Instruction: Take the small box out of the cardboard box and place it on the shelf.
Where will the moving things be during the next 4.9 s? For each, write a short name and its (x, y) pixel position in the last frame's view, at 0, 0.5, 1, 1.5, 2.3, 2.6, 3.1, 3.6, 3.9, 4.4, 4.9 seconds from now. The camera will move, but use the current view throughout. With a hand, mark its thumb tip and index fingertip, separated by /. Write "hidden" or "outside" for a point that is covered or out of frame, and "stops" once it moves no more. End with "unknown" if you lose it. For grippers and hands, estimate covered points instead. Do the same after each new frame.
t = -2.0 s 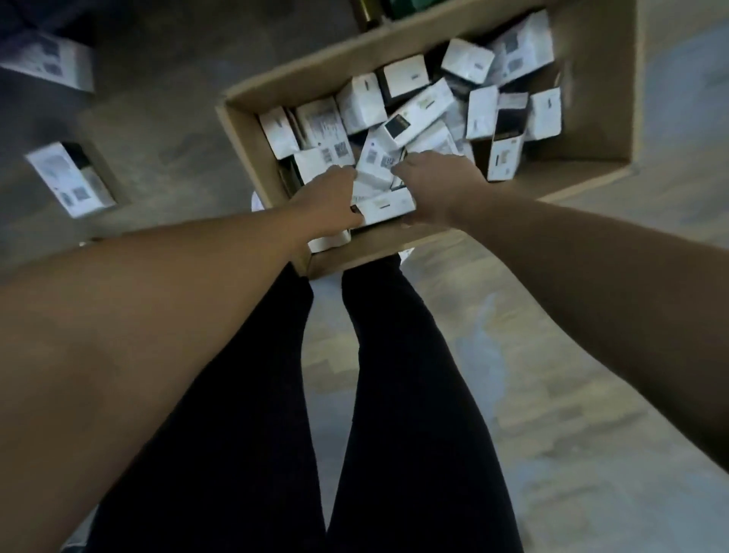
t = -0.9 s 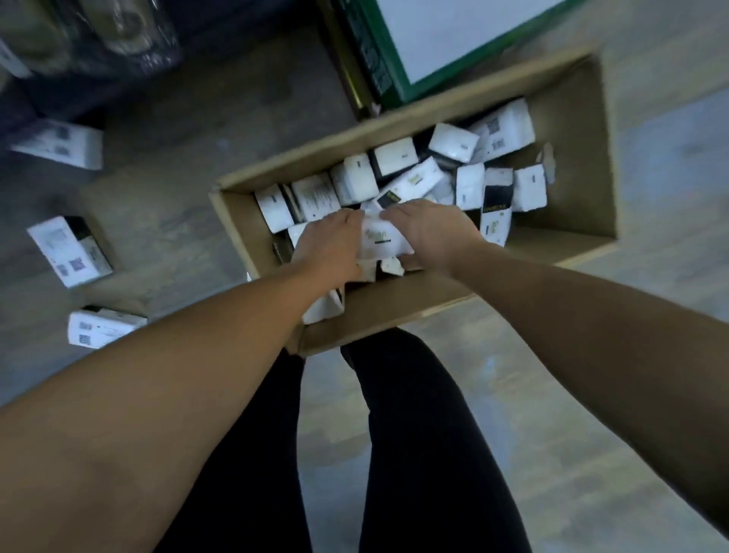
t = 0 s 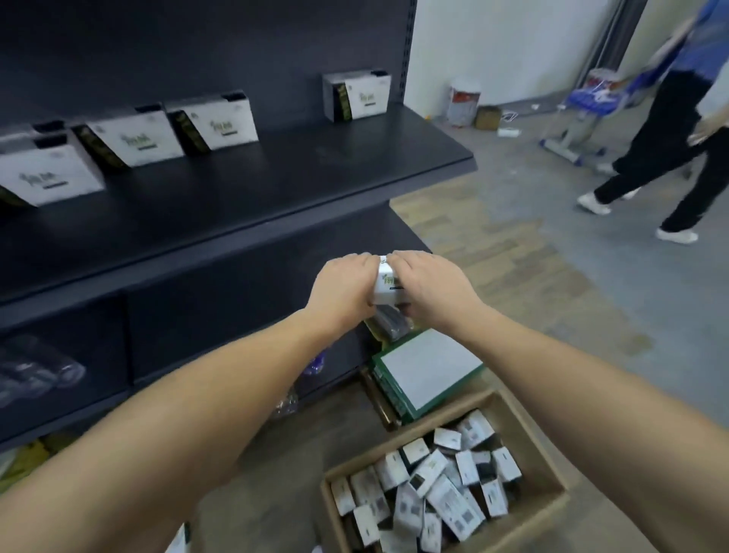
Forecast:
small white box with black and gold trim: (386, 283) (329, 253) (224, 276) outside (40, 192) (65, 161) (52, 104) (73, 159) (81, 167) (118, 159) (113, 142)
left hand: (371, 303)/(376, 271) (336, 299)/(313, 232) (227, 325)/(188, 237) (18, 298)/outside (39, 218)/(7, 165) (62, 188)/(17, 122) (70, 174)/(54, 139) (53, 174)/(55, 137) (51, 176)/(44, 145) (63, 202)/(66, 190) (60, 197)/(65, 195)
right hand: (404, 303)/(395, 271) (368, 260)/(342, 227) (268, 309)/(237, 220) (48, 273)/outside (115, 228)/(71, 147) (89, 188)/(72, 126) (67, 119)/(88, 25) (110, 154)/(69, 117) (113, 166)/(90, 134) (139, 155)/(116, 126) (133, 150)/(106, 114)

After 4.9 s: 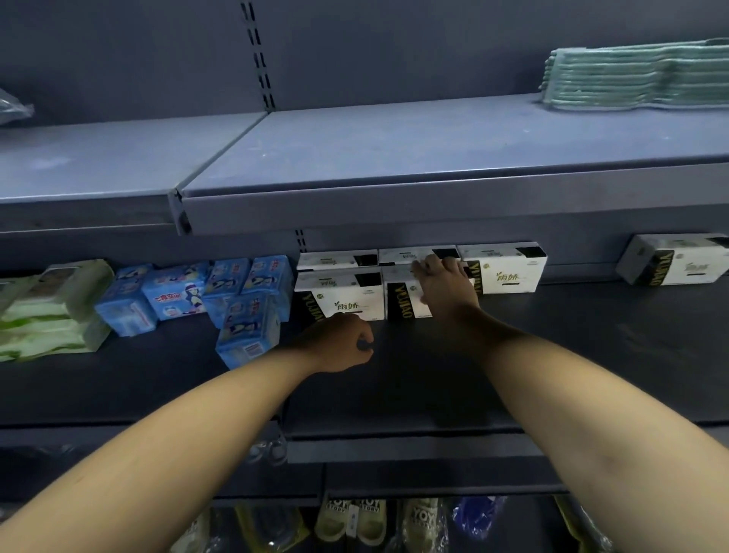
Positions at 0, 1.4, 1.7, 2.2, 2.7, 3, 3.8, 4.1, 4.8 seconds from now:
left hand: (371, 348)/(370, 338) outside outside outside outside outside outside outside outside
right hand: (428, 298)/(417, 262) outside outside outside outside outside outside outside outside

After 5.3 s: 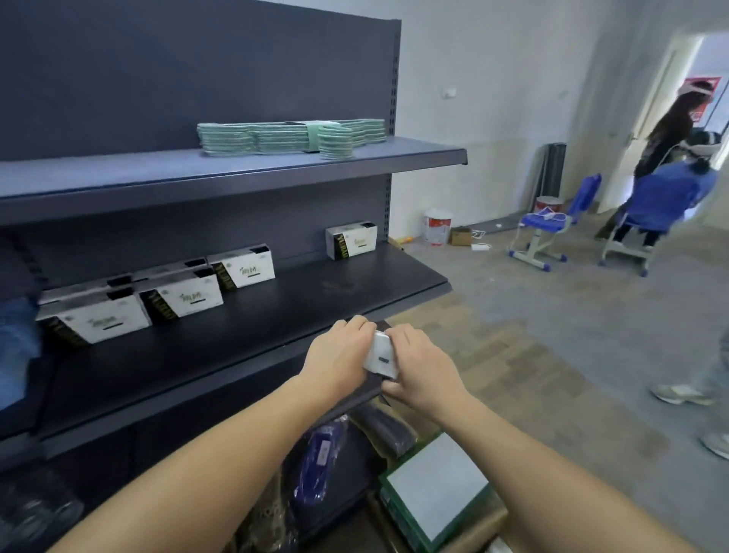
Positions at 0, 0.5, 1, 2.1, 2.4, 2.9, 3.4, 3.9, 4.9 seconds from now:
small white box with black and gold trim: (380, 355) (255, 400) (117, 383) (147, 330) (159, 324) (237, 299) (245, 291) (255, 283) (263, 273)
left hand: (363, 359)/(372, 331) (233, 431)/(234, 387) (85, 417)/(76, 357) (102, 347)/(111, 315) (125, 334)/(127, 302) (218, 302)/(211, 273) (221, 294)/(215, 275) (180, 314)/(178, 306) (329, 359)/(331, 334)
right hand: (381, 380)/(385, 342) (283, 420)/(272, 379) (157, 404)/(137, 368) (151, 330)/(143, 292) (142, 329)/(131, 291) (241, 296)/(232, 270) (258, 278)/(243, 258) (257, 272)/(248, 260) (342, 365)/(344, 343)

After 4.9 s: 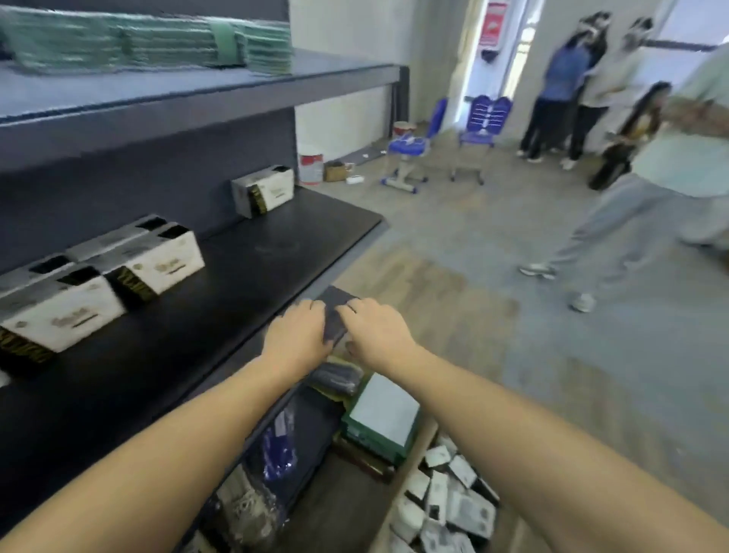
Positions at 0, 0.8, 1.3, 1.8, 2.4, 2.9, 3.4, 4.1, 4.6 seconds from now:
small white box with black and gold trim: (437, 497) (437, 497) (437, 497) (437, 497) (437, 497) (441, 499) (452, 493) (432, 395) (317, 479)
left hand: (334, 335)/(322, 307) (550, 487)/(529, 449) (522, 534)/(497, 506) (483, 512)/(458, 493) (465, 510)/(440, 503) (447, 524)/(430, 509) (449, 519)/(438, 499) (430, 425)/(415, 399) outside/(285, 508)
right hand: (352, 337)/(342, 313) (574, 492)/(560, 457) (539, 528)/(516, 494) (512, 493)/(485, 461) (473, 476)/(450, 467) (453, 485)/(433, 479) (465, 478)/(448, 474) (458, 380)/(441, 373) (362, 443)/(334, 437)

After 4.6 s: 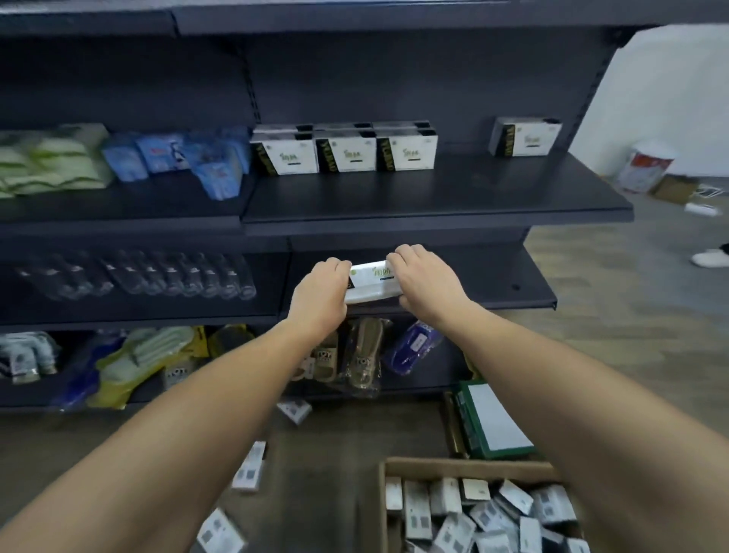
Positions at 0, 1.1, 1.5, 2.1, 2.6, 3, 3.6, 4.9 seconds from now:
small white box with black and gold trim: (372, 282) (313, 169) (323, 155) (321, 149) (328, 144) (328, 137) (325, 138) (265, 150)
left hand: (335, 295)/(347, 271) (303, 204)/(307, 169) (314, 185)/(316, 136) (319, 179)/(323, 131) (320, 176)/(325, 127) (326, 161)/(321, 137) (312, 163)/(315, 135) (227, 156)/(224, 163)
right hand: (410, 292)/(397, 270) (349, 186)/(340, 162) (349, 186)/(349, 142) (332, 177)/(341, 135) (345, 176)/(349, 124) (342, 169)/(345, 111) (344, 148)/(333, 97) (282, 160)/(277, 139)

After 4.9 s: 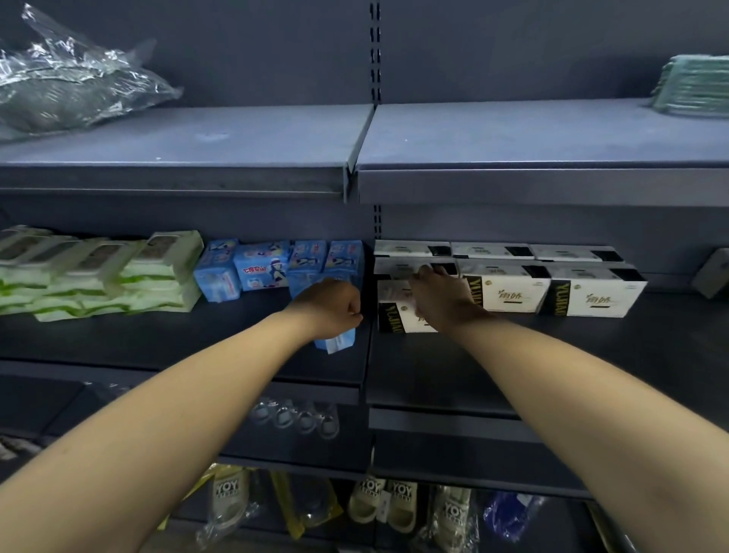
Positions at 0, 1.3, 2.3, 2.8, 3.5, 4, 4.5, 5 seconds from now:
small white box with black and gold trim: (410, 307) (427, 317) hidden hidden hidden hidden hidden hidden
left hand: (357, 314)/(351, 321) outside outside outside outside outside outside outside
right hand: (424, 310)/(416, 277) outside outside outside outside outside outside outside

